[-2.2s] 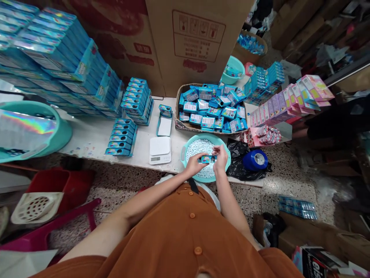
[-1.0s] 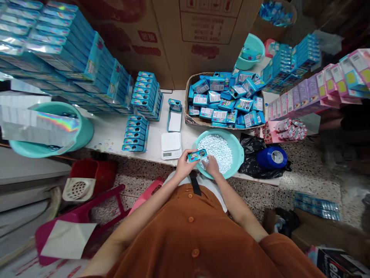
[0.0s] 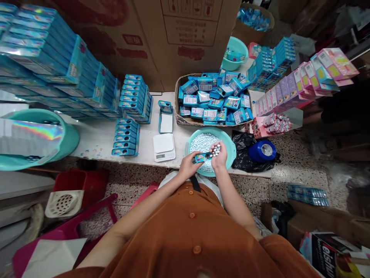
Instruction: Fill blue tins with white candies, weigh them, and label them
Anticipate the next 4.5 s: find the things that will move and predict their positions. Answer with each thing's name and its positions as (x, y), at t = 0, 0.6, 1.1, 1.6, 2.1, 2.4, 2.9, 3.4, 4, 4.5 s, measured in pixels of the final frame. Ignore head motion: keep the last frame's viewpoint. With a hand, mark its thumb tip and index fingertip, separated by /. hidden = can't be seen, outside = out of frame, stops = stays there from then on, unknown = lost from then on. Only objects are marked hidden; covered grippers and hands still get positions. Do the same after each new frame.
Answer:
blue candy tin: (203, 157) (202, 156) (198, 155) (190, 157) (192, 155) (199, 156) (203, 155) (203, 156) (197, 152) (160, 141)
left hand: (203, 162)/(202, 154) (203, 161)/(202, 153) (200, 160)/(196, 152) (192, 161)/(188, 154) (194, 159)/(191, 152) (200, 160)/(199, 152) (203, 160)/(203, 152) (206, 162)/(203, 154) (198, 157)/(194, 149) (162, 144)/(158, 139)
right hand: (221, 140)/(217, 145) (219, 140)/(211, 148) (221, 142)/(213, 144) (199, 158)/(200, 158) (214, 138)/(211, 142) (219, 134)/(214, 143) (221, 134)/(215, 143) (221, 135)/(216, 144) (231, 143)/(228, 151) (215, 151)/(212, 158)

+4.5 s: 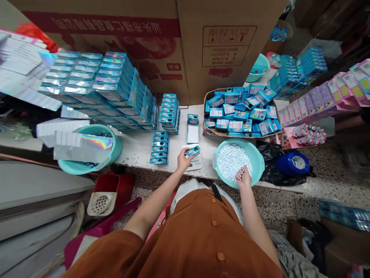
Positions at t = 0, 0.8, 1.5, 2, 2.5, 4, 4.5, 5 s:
left hand: (195, 154)/(191, 149) (183, 162)/(179, 152) (181, 167)/(178, 160) (179, 167)/(177, 163) (174, 172)/(172, 169) (178, 169)/(177, 166) (180, 168)/(179, 166) (184, 157)/(183, 153)
right hand: (245, 163)/(243, 170) (235, 172)/(234, 175) (236, 169)/(230, 173) (209, 140)/(206, 144) (202, 135)/(199, 141) (220, 164)/(223, 163) (226, 164)/(226, 164) (194, 147)/(194, 144)

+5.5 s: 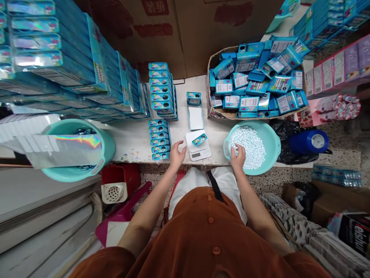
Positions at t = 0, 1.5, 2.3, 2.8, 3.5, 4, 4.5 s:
blue candy tin: (199, 140) (199, 140) (199, 140) (199, 140) (200, 139) (194, 96) (197, 96)
left hand: (185, 147)/(184, 142) (189, 144)/(188, 141) (183, 149)/(183, 146) (179, 151)/(178, 148) (198, 143)/(200, 136) (191, 109)/(195, 102) (196, 105)/(197, 89)
right hand: (233, 148)/(234, 144) (234, 151)/(234, 152) (207, 138)/(206, 137) (223, 141)/(225, 137) (232, 151)/(232, 147) stops

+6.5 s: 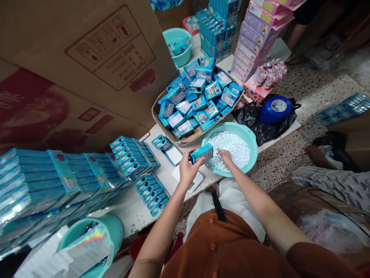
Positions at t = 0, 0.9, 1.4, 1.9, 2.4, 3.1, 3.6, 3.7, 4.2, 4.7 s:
blue candy tin: (201, 154) (214, 159) (224, 161) (224, 158) (225, 157) (226, 156) stops
left hand: (204, 158)/(196, 149) (212, 167)/(212, 157) (222, 166)/(227, 155) (222, 163)/(225, 152) (223, 163)/(228, 151) (226, 161)/(227, 150) (224, 161)/(226, 149) (224, 161)/(227, 149) (226, 162)/(229, 149) (225, 160)/(226, 148)
right hand: (217, 148)/(217, 153) (241, 141)/(241, 146) (237, 140)/(235, 145) (238, 138)/(232, 145) (241, 138)/(233, 145) (245, 137)/(234, 143) (242, 138)/(231, 144) (242, 138)/(231, 143) (242, 138)/(230, 143) (242, 140)/(230, 146)

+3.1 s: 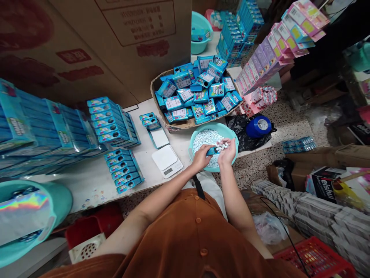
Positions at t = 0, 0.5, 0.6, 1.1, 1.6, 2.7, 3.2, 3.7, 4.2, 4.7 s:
blue candy tin: (213, 151) (212, 150) (212, 150) (213, 151) (212, 149) (214, 149) (211, 148) (197, 149) (204, 150) (210, 157)
left hand: (211, 156)/(215, 146) (210, 155)/(215, 145) (209, 155)/(216, 146) (211, 156)/(217, 146) (211, 155)/(215, 144) (213, 154)/(217, 145) (209, 155)/(209, 145) (198, 153)/(195, 145) (202, 155)/(202, 147) (210, 161)/(213, 152)
right hand: (235, 139)/(224, 141) (233, 139)/(222, 141) (233, 139)/(222, 141) (233, 138)/(222, 140) (233, 140)/(221, 142) (231, 143)/(221, 146) (240, 141)/(232, 142) (201, 153)/(204, 151) (225, 140)/(220, 145) (231, 141)/(222, 148)

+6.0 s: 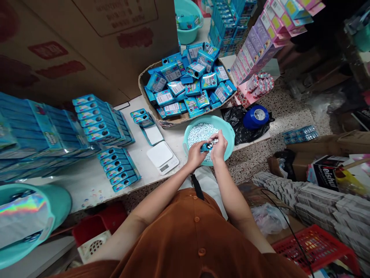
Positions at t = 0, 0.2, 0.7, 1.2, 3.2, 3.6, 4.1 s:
blue candy tin: (206, 147) (206, 146) (206, 145) (195, 142) (201, 142) (205, 143) (204, 143)
left hand: (207, 152)/(209, 142) (207, 151)/(209, 141) (207, 150)/(209, 140) (195, 147)/(193, 139) (200, 145)/(207, 136) (205, 147)/(210, 137) (205, 147)/(207, 137)
right hand: (221, 130)/(213, 139) (222, 130)/(212, 138) (222, 130)/(212, 135) (206, 143)/(207, 144) (215, 125)/(210, 131) (219, 126)/(213, 132) (219, 125)/(209, 133)

